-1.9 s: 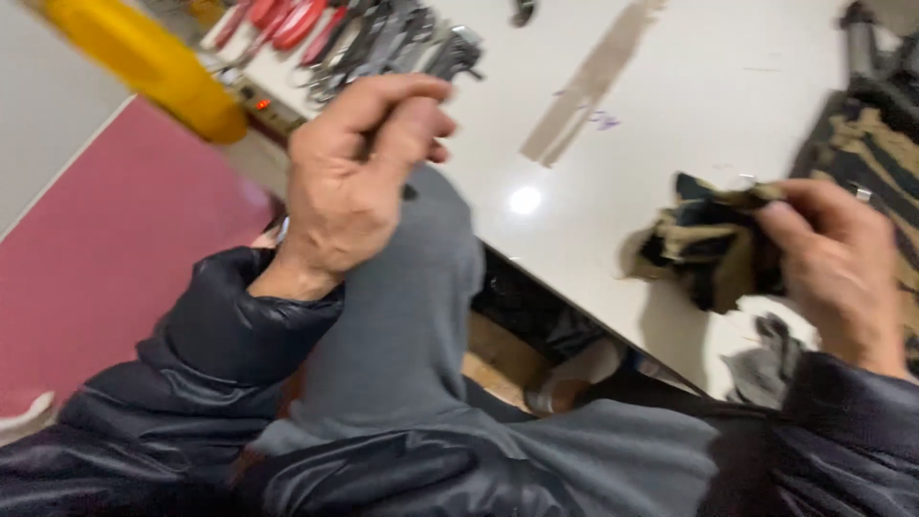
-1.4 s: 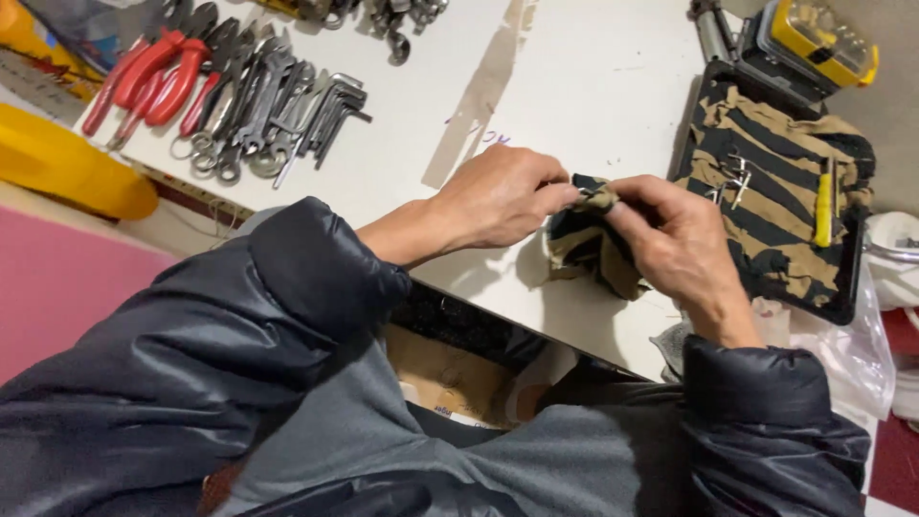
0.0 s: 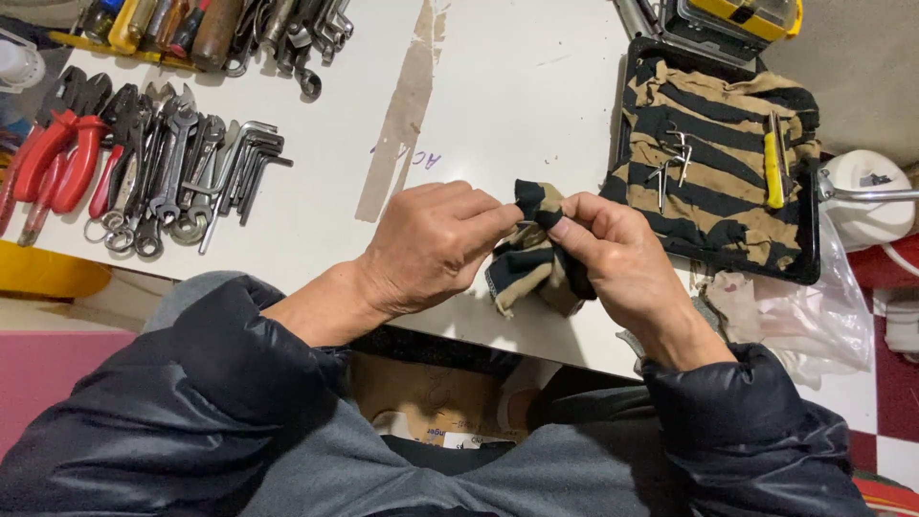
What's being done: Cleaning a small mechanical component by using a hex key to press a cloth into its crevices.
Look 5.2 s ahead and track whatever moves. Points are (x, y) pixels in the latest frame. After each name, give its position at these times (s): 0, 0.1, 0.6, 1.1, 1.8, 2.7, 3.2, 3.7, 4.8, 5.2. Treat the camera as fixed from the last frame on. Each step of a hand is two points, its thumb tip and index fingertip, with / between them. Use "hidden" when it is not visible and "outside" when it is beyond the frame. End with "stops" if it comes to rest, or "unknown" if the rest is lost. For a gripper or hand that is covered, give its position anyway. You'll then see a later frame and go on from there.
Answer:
black and tan striped rag: (540, 258) (541, 262) (548, 258) (544, 262) (539, 274) (540, 271) (531, 272) (555, 245) (530, 269) (553, 249)
small silver hex key: hidden (521, 222) (528, 217) (538, 224) hidden (527, 242) hidden hidden (517, 238) (526, 218)
left hand: (508, 223)/(523, 219) (512, 222)/(522, 220) (492, 232)/(507, 228) (511, 229)/(531, 219) (537, 249)/(539, 203) (523, 259)/(531, 268) (512, 258)/(518, 259) (508, 243)/(513, 241) (518, 252)/(522, 255) (514, 246)/(517, 239)
right hand: (546, 224)/(537, 233) (547, 221)/(541, 235) (576, 211)/(566, 214) (566, 222)/(564, 233) (548, 200)/(543, 219) (542, 221)/(535, 210) (535, 241)/(519, 224) (586, 205)/(580, 184) (547, 230)/(537, 214) (589, 207)/(597, 182)

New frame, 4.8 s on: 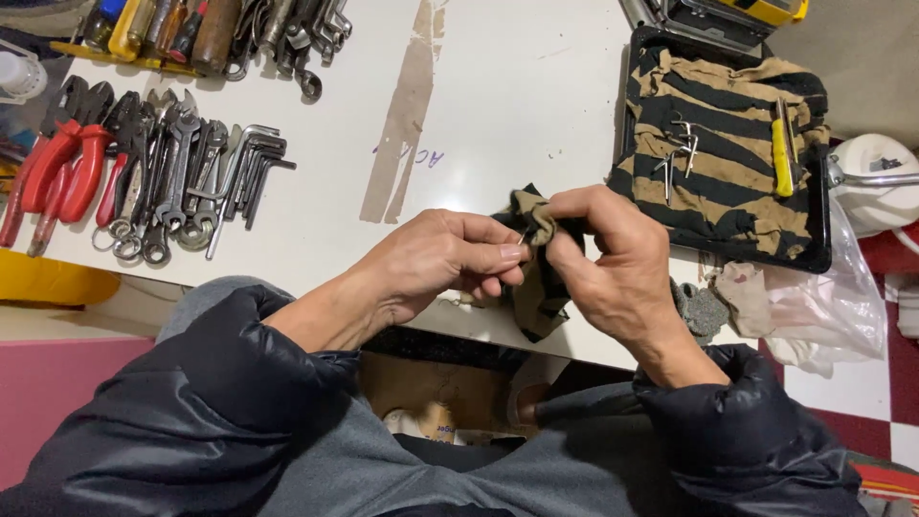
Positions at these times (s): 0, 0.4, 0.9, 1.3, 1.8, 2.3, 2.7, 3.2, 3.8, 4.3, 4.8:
black and tan striped rag: (536, 269) (558, 246) (552, 243) (541, 268) (533, 267) (540, 252) (526, 270) (523, 270) (525, 272) (527, 273) (540, 268)
small silver hex key: (523, 238) (531, 218) (542, 228) (535, 234) (527, 241) (531, 208) hidden hidden hidden (522, 236) (534, 229)
left hand: (524, 253)/(528, 256) (520, 247)/(522, 240) (523, 258)/(528, 243) (523, 261)/(528, 255) (525, 251)/(530, 242) (520, 238)/(527, 232) (517, 236)/(524, 225) (512, 236)/(521, 228) (514, 241)/(522, 237) (517, 243)/(523, 239) (521, 245)/(530, 247)
right hand: (553, 229)/(543, 214) (595, 205)/(603, 180) (586, 215)/(592, 186) (551, 218)/(552, 200) (546, 220)/(550, 200) (580, 203)/(585, 180) (539, 216)/(540, 199) (530, 229)/(533, 208) (533, 233)/(539, 220) (539, 233)/(542, 223) (560, 217)/(558, 201)

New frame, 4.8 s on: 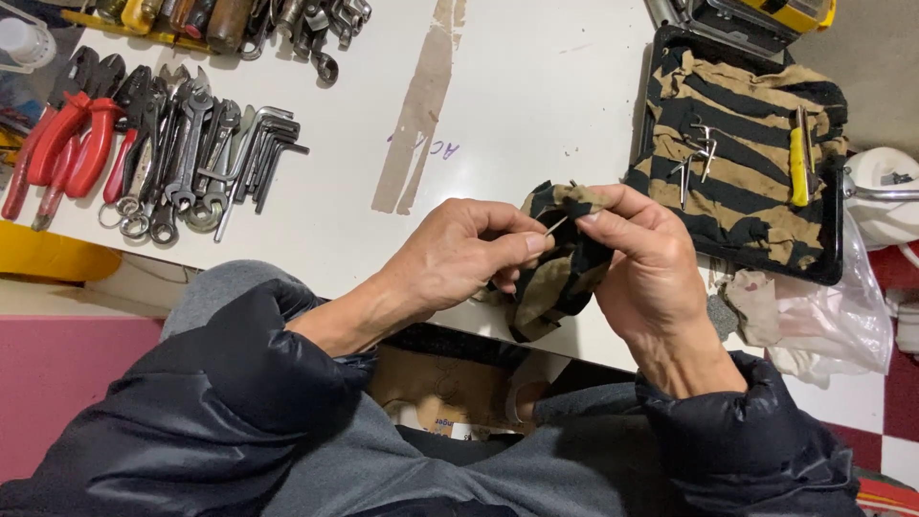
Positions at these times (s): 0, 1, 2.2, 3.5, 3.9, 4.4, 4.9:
small silver hex key: (554, 225) (553, 229) (556, 230) (553, 251) (547, 216) (538, 207) (544, 232)
left hand: (541, 241)/(548, 243) (539, 241)/(548, 251) (529, 242)/(537, 245) (540, 258)/(551, 263) (531, 235)/(546, 237) (525, 227)/(538, 236) (534, 242)/(549, 245)
right hand: (582, 215)/(580, 199) (570, 224)/(570, 206) (587, 214)/(591, 191) (586, 247)/(587, 223) (610, 223)/(609, 200) (619, 216)/(634, 175) (570, 238)/(561, 222)

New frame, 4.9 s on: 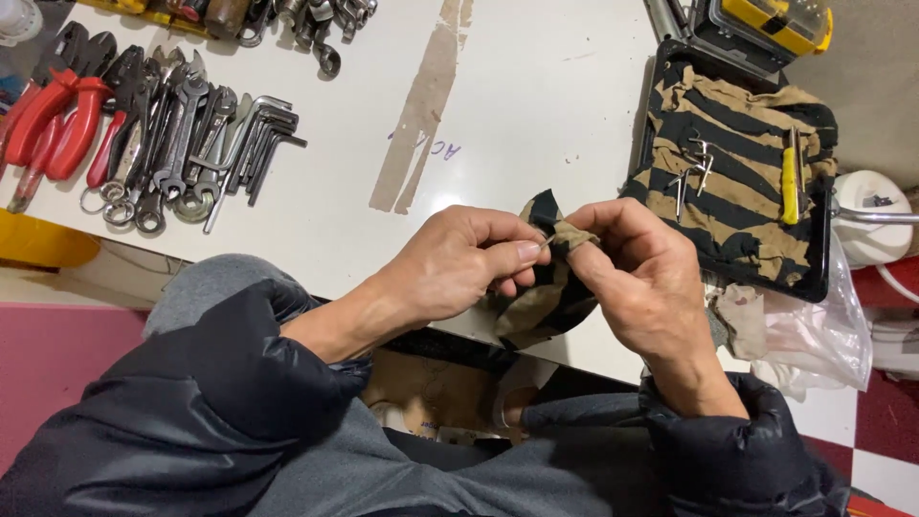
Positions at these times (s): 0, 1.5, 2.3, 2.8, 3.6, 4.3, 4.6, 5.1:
black and tan striped rag: (550, 283) (559, 267) (549, 273) (549, 273) (534, 288) (524, 286) (526, 287) (533, 281)
small silver hex key: (549, 240) (565, 238) (554, 230) (548, 225) (532, 264) (546, 232) (552, 236) (528, 236)
left hand: (539, 249)/(552, 253) (537, 246)/(557, 236) (536, 242)/(551, 237) (527, 231)/(538, 230) (545, 240)/(541, 245) (531, 222)/(530, 234) (535, 216)/(546, 210) (511, 236)/(513, 233)
right hand: (576, 247)/(566, 230) (609, 227)/(613, 201) (590, 239)/(593, 216) (589, 232)/(587, 208) (557, 250)/(547, 243) (547, 264)/(540, 261) (544, 266)/(538, 266) (569, 248)/(561, 233)

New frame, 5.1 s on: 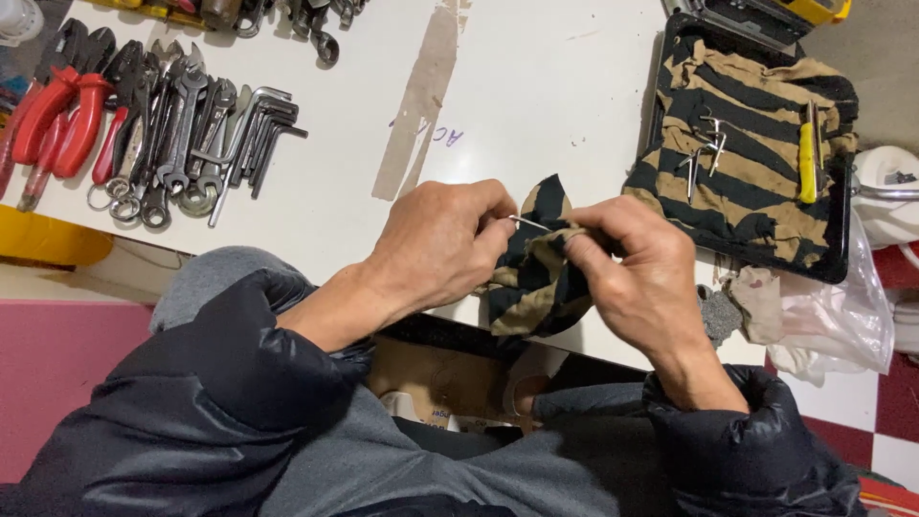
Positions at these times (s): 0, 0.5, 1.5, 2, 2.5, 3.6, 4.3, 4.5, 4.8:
black and tan striped rag: (536, 269) (559, 236) (558, 243) (565, 223) (543, 210) (551, 185) (519, 240) (526, 230) (519, 243)
small silver hex key: (530, 223) (576, 224) (580, 229) (539, 116) hidden (501, 133) (520, 197) (512, 179) (515, 215)
left hand: (512, 223)/(514, 220) (538, 240)/(536, 239) (545, 234)/(547, 225) (505, 146)/(511, 140) (372, 12)/outside (469, 143)/(479, 139) (496, 194)/(509, 196) (475, 181)/(489, 180) (498, 213)/(513, 207)
right hand: (572, 234)/(564, 218) (617, 194)/(613, 173) (638, 199)/(627, 176) (664, 194)/(665, 171) (702, 195)/(716, 162) (623, 188)/(615, 182) (554, 226)/(560, 204) (603, 214)/(610, 191) (544, 230)/(542, 211)

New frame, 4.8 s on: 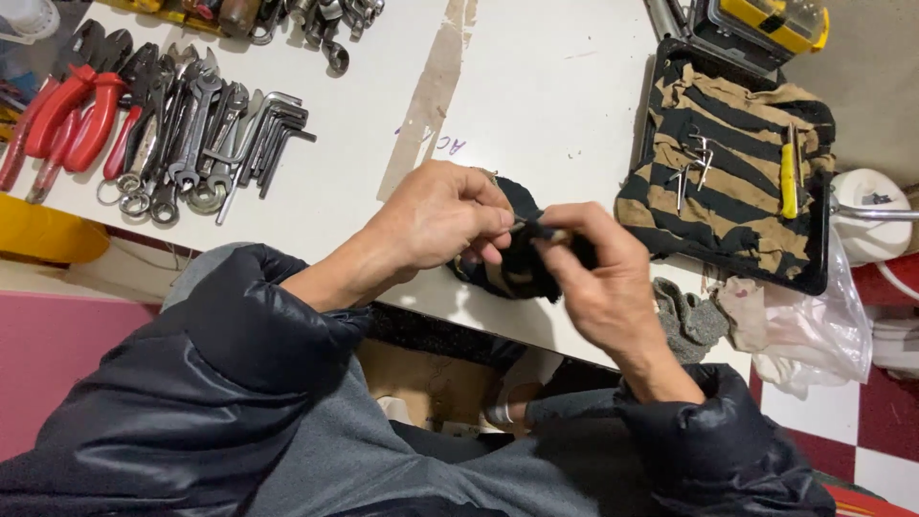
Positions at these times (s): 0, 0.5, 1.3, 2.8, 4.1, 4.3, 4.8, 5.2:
black and tan striped rag: (521, 251) (526, 252) (539, 257) (551, 248) (524, 240) (520, 240) (532, 264) (543, 256)
small silver hex key: (518, 224) (526, 238) (542, 235) (541, 225) (535, 232) (530, 235) (528, 245) (526, 253)
left hand: (502, 222)/(515, 217) (524, 251)/(526, 234) (514, 240)/(517, 233) (515, 223)/(522, 242) (517, 227)/(525, 249) (517, 226)/(524, 248) (531, 231)/(537, 232) (542, 218)/(527, 243)
right hand: (545, 239)/(544, 221) (548, 253)/(547, 234) (587, 254)/(589, 233) (602, 225)/(609, 206) (557, 238)/(545, 228) (547, 237)/(537, 227) (549, 242)/(544, 229) (593, 220)/(582, 199)

